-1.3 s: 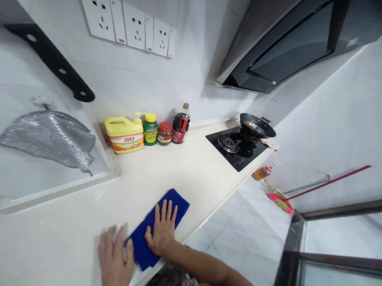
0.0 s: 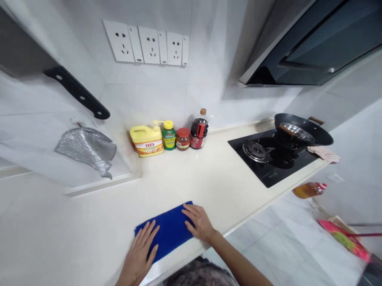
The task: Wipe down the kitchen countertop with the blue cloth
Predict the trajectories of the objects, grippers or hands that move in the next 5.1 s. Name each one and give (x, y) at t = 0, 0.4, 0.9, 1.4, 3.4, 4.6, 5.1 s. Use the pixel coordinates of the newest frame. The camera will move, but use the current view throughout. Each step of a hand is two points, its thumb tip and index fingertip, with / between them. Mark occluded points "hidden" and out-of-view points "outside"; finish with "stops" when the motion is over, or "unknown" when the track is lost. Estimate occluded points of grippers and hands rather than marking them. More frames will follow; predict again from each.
blue cloth: (167, 231) (165, 233) (164, 224) (163, 187) (164, 234) (98, 245) (95, 213)
left hand: (156, 244)/(160, 227) (169, 232)/(169, 216) (167, 222)/(166, 206) (165, 185)/(165, 174) (161, 238)/(165, 224) (113, 225)/(92, 224) (108, 198)/(86, 201)
right hand: (187, 222)/(181, 210) (185, 224)/(177, 211) (181, 217)/(174, 203) (173, 184)/(172, 175) (184, 227)/(176, 217) unknown

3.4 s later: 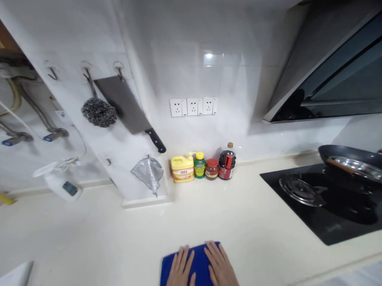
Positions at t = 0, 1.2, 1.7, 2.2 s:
blue cloth: (192, 267) (138, 256) (139, 225) (140, 226)
left hand: (188, 272)/(193, 254) (151, 240)/(136, 235) (149, 214)/(135, 213) (152, 215)/(139, 213)

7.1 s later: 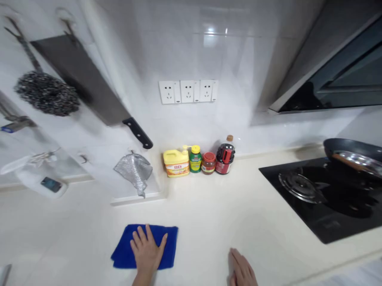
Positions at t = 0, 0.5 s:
blue cloth: (146, 246) (182, 243)
left hand: (163, 234)/(146, 226) (180, 237)/(175, 223)
right hand: (235, 273)/(231, 255) (230, 263)/(225, 245)

